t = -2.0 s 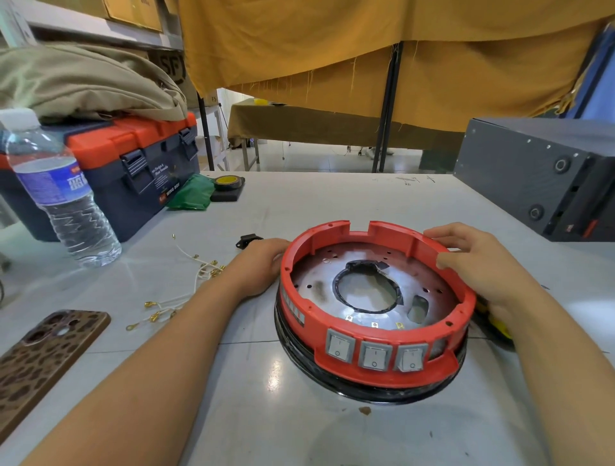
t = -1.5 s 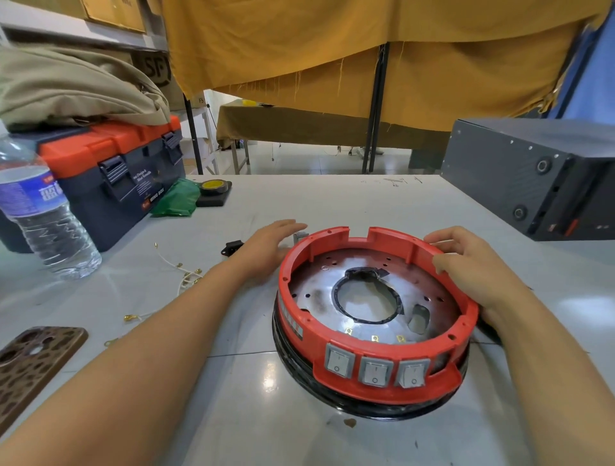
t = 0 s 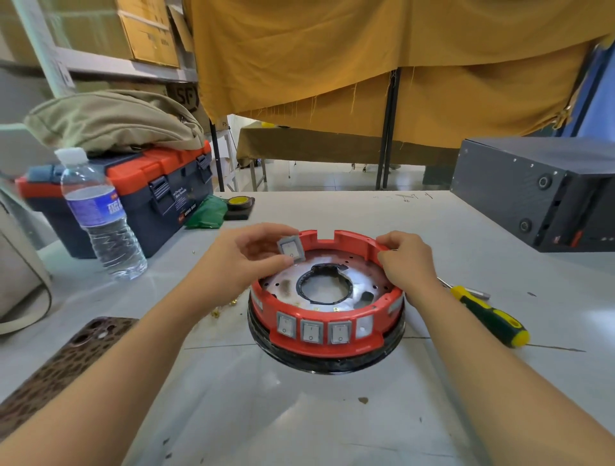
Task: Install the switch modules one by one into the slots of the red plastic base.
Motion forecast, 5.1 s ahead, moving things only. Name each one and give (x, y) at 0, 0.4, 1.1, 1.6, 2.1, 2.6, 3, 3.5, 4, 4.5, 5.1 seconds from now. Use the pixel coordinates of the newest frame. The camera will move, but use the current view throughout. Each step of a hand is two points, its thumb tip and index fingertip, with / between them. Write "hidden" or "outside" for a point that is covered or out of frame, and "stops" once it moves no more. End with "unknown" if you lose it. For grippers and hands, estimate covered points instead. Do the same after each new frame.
round red plastic base: (327, 296) (322, 292) (327, 294) (332, 294) (334, 294) (334, 294) (335, 293) (341, 290) stops
grey rocker switch module: (291, 249) (329, 284) (361, 339) (369, 337) (371, 335) (368, 334) (366, 327) (360, 322) (358, 319) stops
left hand: (290, 258)/(300, 230) (331, 292)/(338, 265) (360, 349)/(361, 316) (366, 347)/(363, 313) (368, 341)/(365, 312) (364, 340)/(357, 313) (365, 334)/(358, 299) (360, 315)/(356, 302) (355, 309)/(355, 299) (353, 302)/(350, 299) (345, 326)/(348, 298)
right hand: (384, 253)/(373, 238) (374, 229)/(365, 225) (367, 306)/(352, 301) (368, 336)/(356, 303) (370, 331)/(358, 302) (373, 332)/(353, 301) (367, 325)/(361, 305) (361, 317)/(365, 298) (359, 311)/(365, 297) (358, 308)/(367, 299) (360, 322)/(362, 294)

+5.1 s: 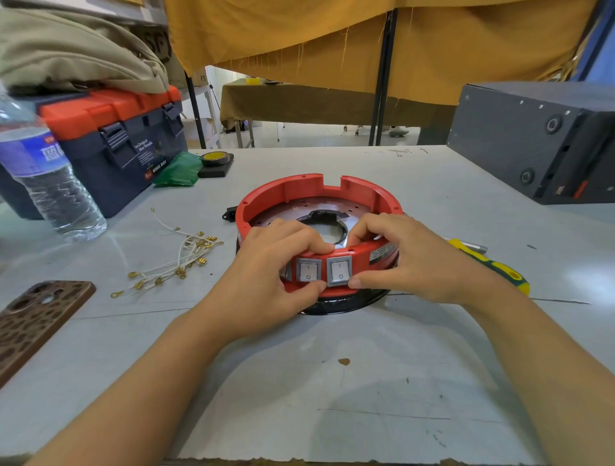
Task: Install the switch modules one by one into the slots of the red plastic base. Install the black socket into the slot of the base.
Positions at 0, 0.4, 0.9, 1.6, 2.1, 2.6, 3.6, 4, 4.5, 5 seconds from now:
round red plastic base: (320, 238) (320, 239) (320, 239) (321, 239) (323, 249) (326, 274) (334, 288) (329, 282) stops
grey rocker switch module: (338, 270) (339, 270) (338, 270) (337, 270) (364, 318) stops
black power socket: (230, 214) (230, 214) (230, 214) (230, 214) (230, 214) (237, 209) (248, 201) (305, 176) (325, 179) (324, 191)
left hand: (324, 282)/(329, 252) (331, 282)/(328, 255) (330, 280)/(329, 254) (309, 255)/(318, 243) (291, 224)/(299, 210) (252, 198)/(257, 187) (246, 203)/(251, 193) (306, 190)/(312, 166) (321, 193)/(328, 178) (313, 179)/(321, 189)
right hand: (342, 278)/(345, 247) (341, 276)/(347, 245) (342, 271)/(346, 245) (342, 254)/(348, 248) (364, 226)/(355, 221) (386, 205)/(383, 191) (342, 207)/(326, 200) (336, 192)/(328, 179) (337, 189)/(324, 160) (332, 204)/(326, 187)

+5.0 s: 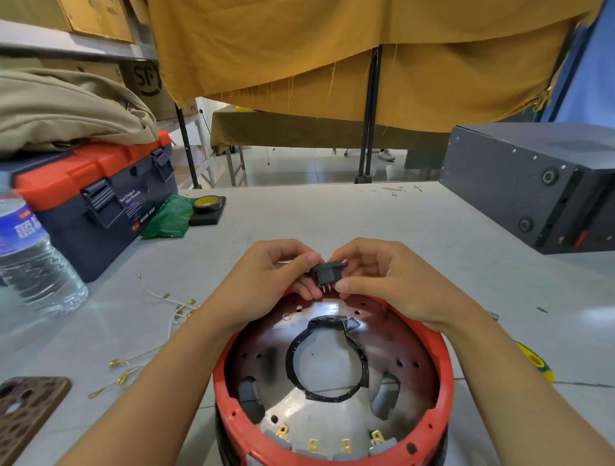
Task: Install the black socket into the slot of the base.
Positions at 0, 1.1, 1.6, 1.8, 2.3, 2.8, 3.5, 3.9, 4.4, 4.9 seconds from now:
black power socket: (328, 274) (321, 262) (317, 259) (316, 259) (317, 263) (317, 265) (316, 267) (317, 268) (316, 271) (317, 273)
left hand: (315, 255)/(324, 266) (311, 259)/(322, 248) (303, 257)/(311, 256) (302, 257)/(313, 255) (304, 259)/(317, 256) (309, 264)/(319, 261) (320, 276)/(320, 265) (322, 279)/(319, 267) (320, 284)/(318, 268) (315, 284)/(318, 271)
right hand: (336, 285)/(329, 265) (331, 250)/(324, 257) (341, 255)/(322, 247) (343, 257)/(327, 251) (343, 259)/(327, 256) (341, 262)/(322, 256) (347, 260)/(324, 260) (348, 264)/(323, 263) (351, 267)/(324, 268) (350, 266)/(324, 271)

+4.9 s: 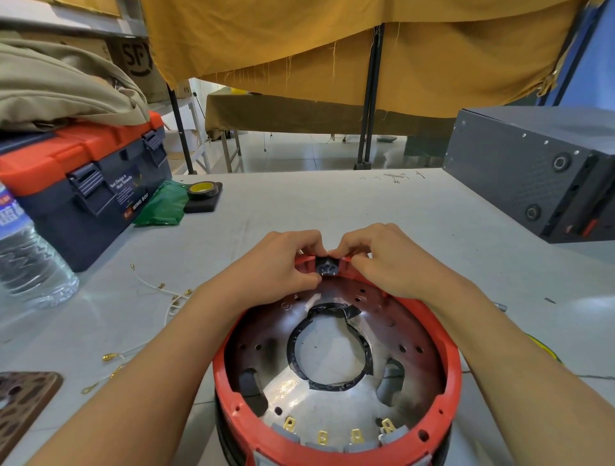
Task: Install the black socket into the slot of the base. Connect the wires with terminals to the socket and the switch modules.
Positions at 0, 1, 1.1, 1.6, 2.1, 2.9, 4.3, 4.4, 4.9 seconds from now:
round red plastic base: (336, 360) (332, 370) (332, 370) (331, 369) (325, 365) (312, 334) stops
black power socket: (327, 266) (343, 285) stops
white wire harness with brass terminals: (171, 294) (171, 294) (171, 294) (171, 294) (171, 294) (179, 306) (125, 246) (116, 243) (103, 262)
left hand: (318, 274)/(321, 261) (304, 272)/(322, 242) (292, 273)/(303, 237) (237, 309)/(224, 283) (219, 306)/(212, 276) (183, 296)/(184, 283) (124, 268)/(123, 236) (117, 266)/(114, 235) (96, 265)/(100, 241)
right hand: (355, 256)/(328, 261) (356, 267)/(328, 249) (368, 269)/(342, 237) (404, 289)/(381, 249) (395, 279)/(389, 260) (376, 270)/(362, 243) stops

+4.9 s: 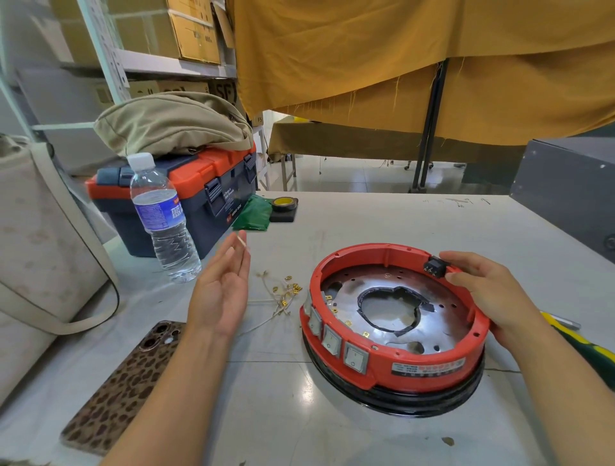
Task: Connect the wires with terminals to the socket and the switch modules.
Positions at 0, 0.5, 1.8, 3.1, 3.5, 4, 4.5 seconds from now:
white wire harness with brass terminals: (244, 247) (241, 257) (329, 203) (391, 241) (396, 246) (399, 249) (401, 258)
left hand: (236, 250)/(240, 233) (244, 249)/(248, 229) (316, 188)/(314, 176) (333, 226)/(339, 217) (325, 223)/(327, 211) (330, 225)/(332, 220) (330, 224)/(331, 224)
right hand: (448, 276)/(435, 255) (449, 257)/(436, 243) (331, 240)/(326, 240) (388, 246)/(390, 260) (395, 251)/(396, 264) (392, 256)/(393, 267) (387, 274)/(388, 287)

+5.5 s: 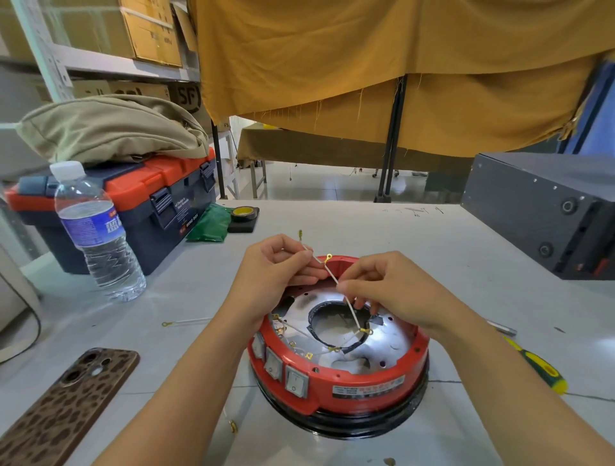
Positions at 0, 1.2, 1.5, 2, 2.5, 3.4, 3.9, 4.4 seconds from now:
round red plastic base: (339, 343) (339, 342) (339, 349) (344, 361) stops
white wire harness with brass terminals: (338, 285) (341, 318) (343, 330) (350, 349) (351, 349) (352, 355) stops
left hand: (310, 253)/(312, 255) (344, 264)/(345, 265) (357, 280)/(357, 282) (383, 304)/(389, 310) (386, 302)/(390, 306) (387, 300)/(391, 304) stops
right hand: (336, 287)/(339, 292) (370, 274)/(365, 253) (381, 277)/(367, 265) (397, 289)/(382, 278) (393, 286)/(377, 277) (393, 284)/(377, 277) (399, 286)/(378, 277) (399, 287)/(377, 277)

